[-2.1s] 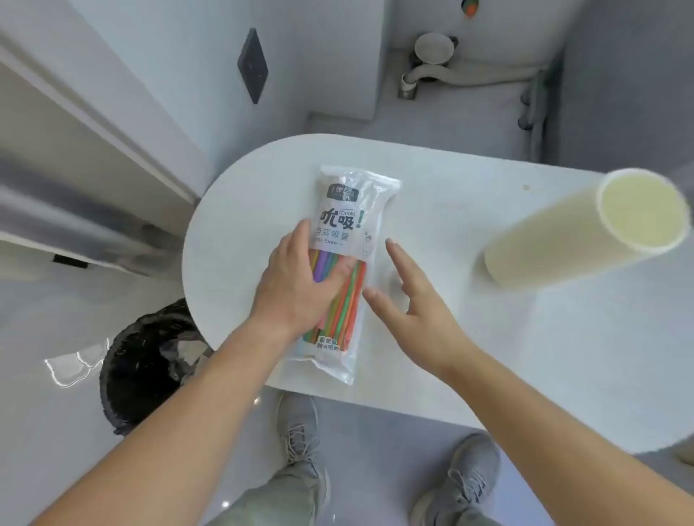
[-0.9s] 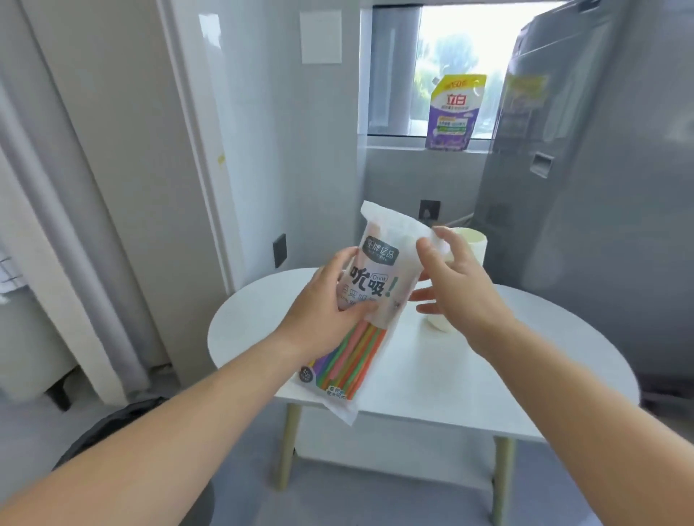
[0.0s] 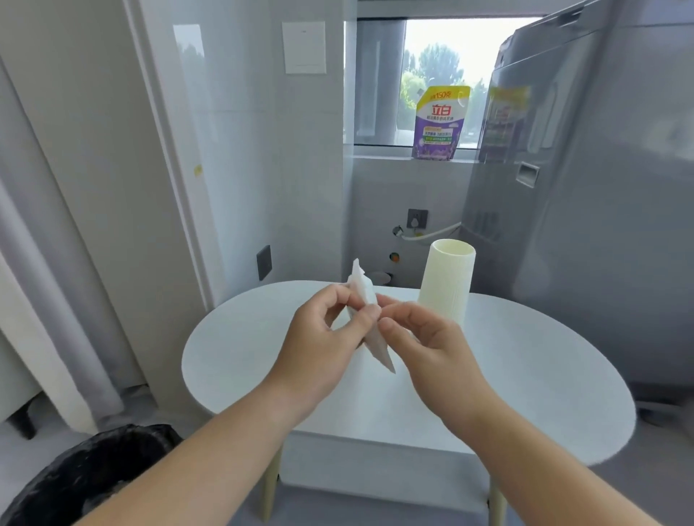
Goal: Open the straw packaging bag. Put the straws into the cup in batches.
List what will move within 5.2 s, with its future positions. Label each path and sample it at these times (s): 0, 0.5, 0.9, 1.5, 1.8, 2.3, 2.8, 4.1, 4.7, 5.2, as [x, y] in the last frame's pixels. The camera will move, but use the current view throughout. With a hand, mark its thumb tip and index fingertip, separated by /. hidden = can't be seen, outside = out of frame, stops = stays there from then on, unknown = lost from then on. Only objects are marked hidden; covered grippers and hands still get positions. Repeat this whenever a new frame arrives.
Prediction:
plastic straw packaging bag: [369, 314] [369, 323] [369, 328] [379, 317] [385, 329] [361, 310] [340, 261] [306, 294] [301, 296] [294, 299]
bunch of orange, blue and pink straws: hidden hidden hidden hidden hidden hidden hidden [423, 303] [429, 301] [440, 280]
left hand: [375, 306]/[368, 318] [368, 315]/[377, 322] [366, 317]/[375, 327] [347, 310]/[354, 324] [370, 325]/[371, 338] [333, 292]/[391, 322] [400, 279]/[377, 260] [361, 285]/[361, 281] [356, 284]/[357, 280] [342, 282]/[341, 281]
right hand: [380, 323]/[365, 328] [373, 321]/[368, 329] [372, 324]/[369, 337] [411, 308]/[404, 317] [401, 309]/[398, 306] [421, 301]/[405, 296] [465, 311]/[424, 309] [434, 300]/[437, 300] [437, 285]/[430, 290] [473, 258]/[458, 269]

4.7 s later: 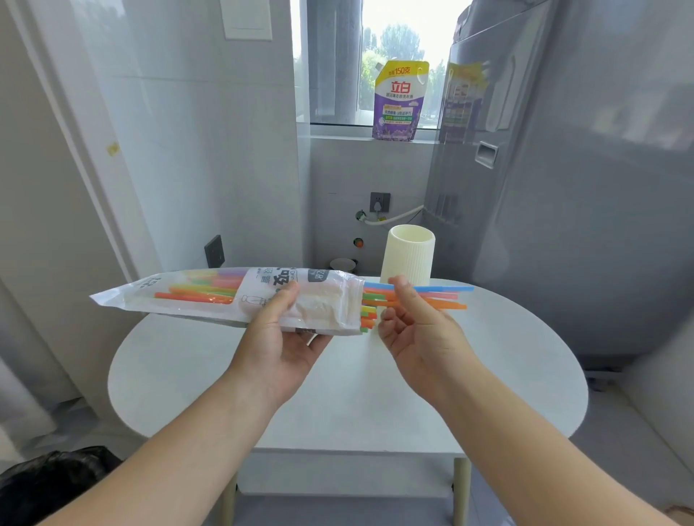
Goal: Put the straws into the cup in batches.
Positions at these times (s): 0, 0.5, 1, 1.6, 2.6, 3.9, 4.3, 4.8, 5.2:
plastic straw packaging bag: [239, 297] [233, 300] [226, 299] [221, 300] [265, 301] [261, 299] [263, 301] [261, 294] [266, 260]
bunch of orange, blue and pink straws: [385, 295] [397, 271] [428, 251] [473, 225] [564, 146] [430, 211] [420, 228] [433, 222] [433, 222]
left hand: [304, 280]/[306, 274] [288, 278]/[289, 276] [284, 276]/[287, 276] [275, 275]/[281, 275] [322, 283]/[319, 279] [320, 285]/[321, 283] [321, 287]/[317, 281] [321, 282]/[319, 276] [339, 277]/[331, 258]
right hand: [393, 277]/[387, 282] [431, 246]/[416, 258] [454, 223]/[438, 235] [505, 191]/[487, 208] [598, 99]/[587, 118] [425, 182]/[435, 190] [413, 191]/[424, 185] [442, 213]/[436, 236] [406, 297]/[386, 316]

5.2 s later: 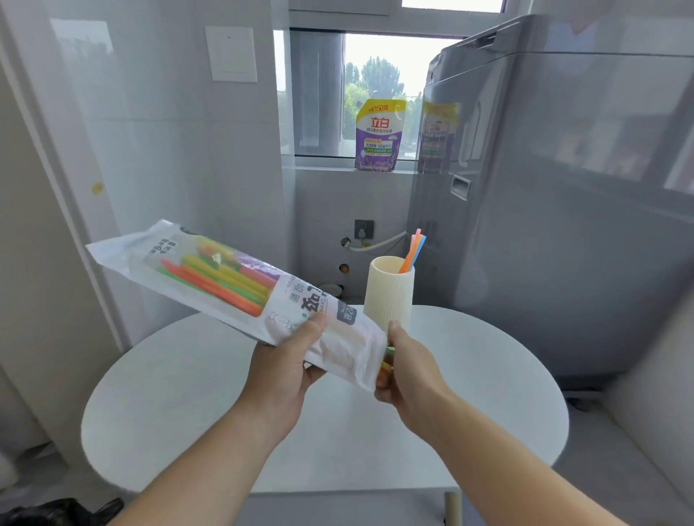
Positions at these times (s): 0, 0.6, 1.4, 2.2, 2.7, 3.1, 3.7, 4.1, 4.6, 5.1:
plastic straw packaging bag: [249, 298] [237, 337] [226, 336] [220, 337] [199, 342] [212, 339] [243, 337] [240, 336] [239, 335] [239, 330]
bunch of green and orange straws: [387, 363] [377, 334] [378, 325] [392, 309] [447, 287] [497, 252] [418, 236] [399, 263] stops
left hand: [321, 314]/[314, 294] [302, 322]/[306, 320] [292, 316]/[295, 313] [284, 316]/[282, 311] [262, 316]/[262, 312] [275, 318]/[274, 313] [304, 326]/[301, 318] [301, 324]/[294, 315] [301, 321]/[292, 312] [301, 322]/[298, 309]
right hand: [388, 329]/[369, 349] [394, 313]/[391, 341] [419, 297]/[411, 319] [414, 284]/[398, 298] [468, 261]/[453, 277] [510, 229]/[492, 244] [420, 200]/[427, 228] [393, 220]/[416, 222] [414, 260]/[412, 292] [368, 316]/[362, 332]

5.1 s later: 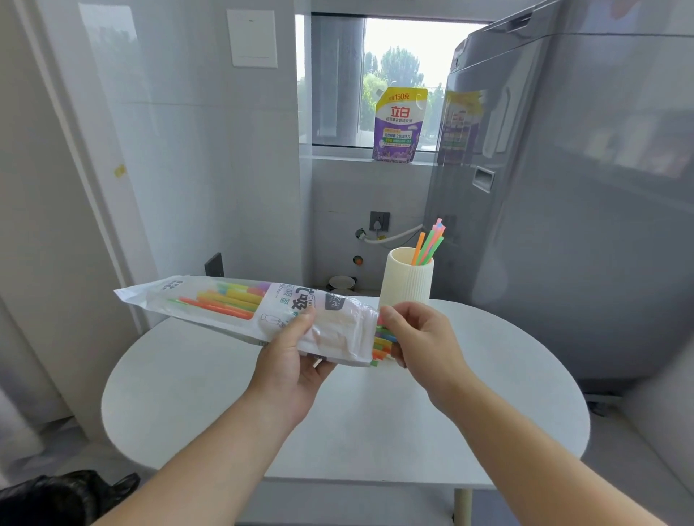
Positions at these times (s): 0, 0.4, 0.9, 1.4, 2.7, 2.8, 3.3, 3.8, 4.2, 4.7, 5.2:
plastic straw packaging bag: [255, 314] [255, 315] [252, 305] [247, 313] [244, 324] [242, 324] [239, 323] [227, 324] [235, 325] [246, 323] [252, 325]
bunch of pink, purple and yellow straws: hidden [384, 325] [390, 324] [385, 328] [385, 310] [388, 306] [394, 295] [435, 269] [484, 227] [499, 196] [439, 223]
left hand: [317, 309]/[314, 296] [318, 309]/[313, 296] [319, 306]/[314, 293] [315, 310]/[311, 301] [313, 310]/[308, 304] [310, 310]/[308, 304] [305, 309]/[299, 305] [290, 306]/[284, 301] [298, 311]/[291, 304] [308, 314]/[303, 307] [313, 318]/[307, 308]
right hand: [385, 306]/[379, 322] [382, 313]/[380, 318] [390, 323]/[385, 324] [386, 324]/[380, 326] [404, 293]/[397, 305] [411, 288]/[401, 298] [417, 284]/[407, 289] [459, 252]/[448, 263] [503, 206]/[496, 218] [506, 175]/[500, 190] [450, 186]/[453, 204]

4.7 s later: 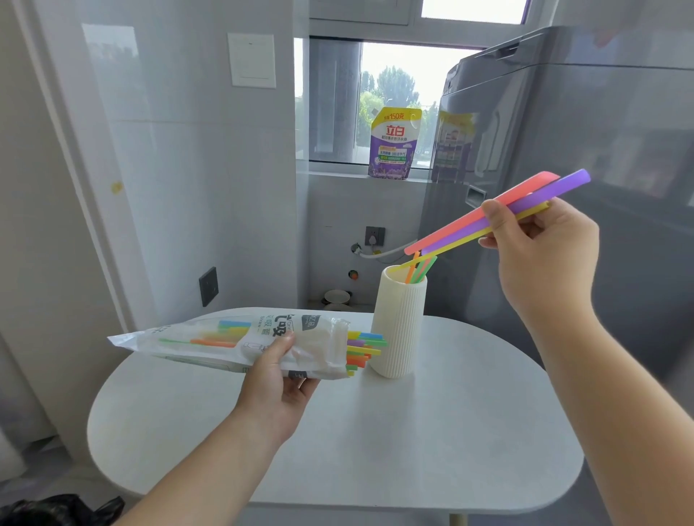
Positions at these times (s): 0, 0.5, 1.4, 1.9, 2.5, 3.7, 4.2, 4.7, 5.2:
plastic straw packaging bag: [239, 342] [245, 343] [251, 346] [247, 338] [252, 335] [238, 342] [223, 342] [229, 343] [232, 342]
bunch of pink, purple and yellow straws: [488, 219] [431, 243] [404, 275] [402, 277] [402, 277] [402, 277] hidden hidden hidden
bunch of green and blue straws: hidden hidden hidden [382, 347] [380, 351] [396, 318] [473, 267] [509, 246] [467, 229]
left hand: [301, 332]/[296, 325] [307, 336]/[301, 326] [312, 337]/[306, 327] [310, 331]/[307, 320] [315, 331]/[313, 318] [307, 329]/[307, 325] [286, 324]/[283, 317] [293, 327]/[289, 319] [297, 329]/[294, 323]
right hand: [495, 199]/[489, 213] [442, 208]/[445, 225] [415, 243]/[435, 230] [399, 322]/[387, 347] [376, 337]/[375, 357] [424, 303]/[413, 311] [514, 236]/[501, 255] [538, 218]/[524, 231] [482, 195]/[476, 209]

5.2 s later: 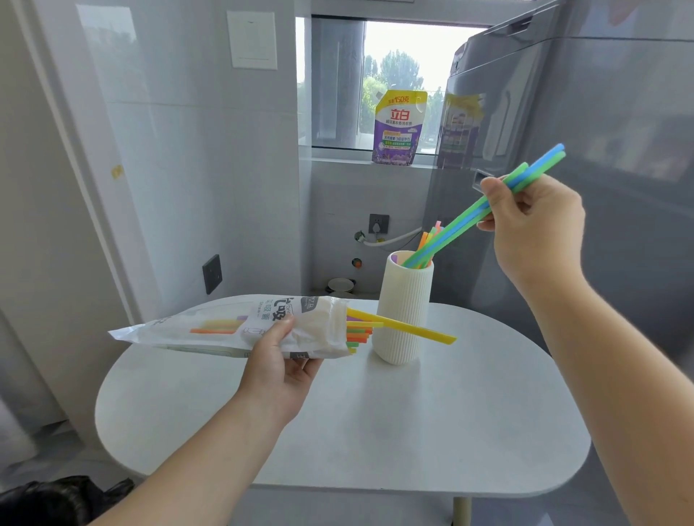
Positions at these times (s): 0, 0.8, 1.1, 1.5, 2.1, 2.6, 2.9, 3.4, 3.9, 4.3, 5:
plastic straw packaging bag: [236, 328] [239, 327] [234, 326] [235, 305] [246, 295] [253, 329] [251, 331] [254, 331] [260, 332] [257, 332] [253, 329]
bunch of green and blue straws: [477, 212] [415, 255] stops
bunch of yellow and purple straws: [377, 321] [380, 324] [379, 323] [386, 330] [388, 359] [393, 335] [388, 335] [397, 317] [399, 320] [407, 307] [399, 317]
left hand: [302, 314]/[298, 309] [306, 315]/[303, 311] [301, 314]/[299, 309] [304, 303]/[299, 292] [317, 312]/[308, 296] [318, 323]/[318, 319] [316, 323]/[315, 319] [318, 322]/[319, 320] [323, 324]/[324, 321] [319, 323]/[320, 319] [317, 318]/[317, 316]
right hand: [494, 175]/[487, 191] [425, 216]/[420, 216] [436, 244]/[435, 276] [427, 303]/[401, 336] [386, 343]/[385, 355] [427, 316]/[430, 336] [396, 326]/[407, 325] [432, 293]/[430, 303] [409, 304]/[410, 309] [439, 278]/[430, 288] [410, 296]/[406, 300]

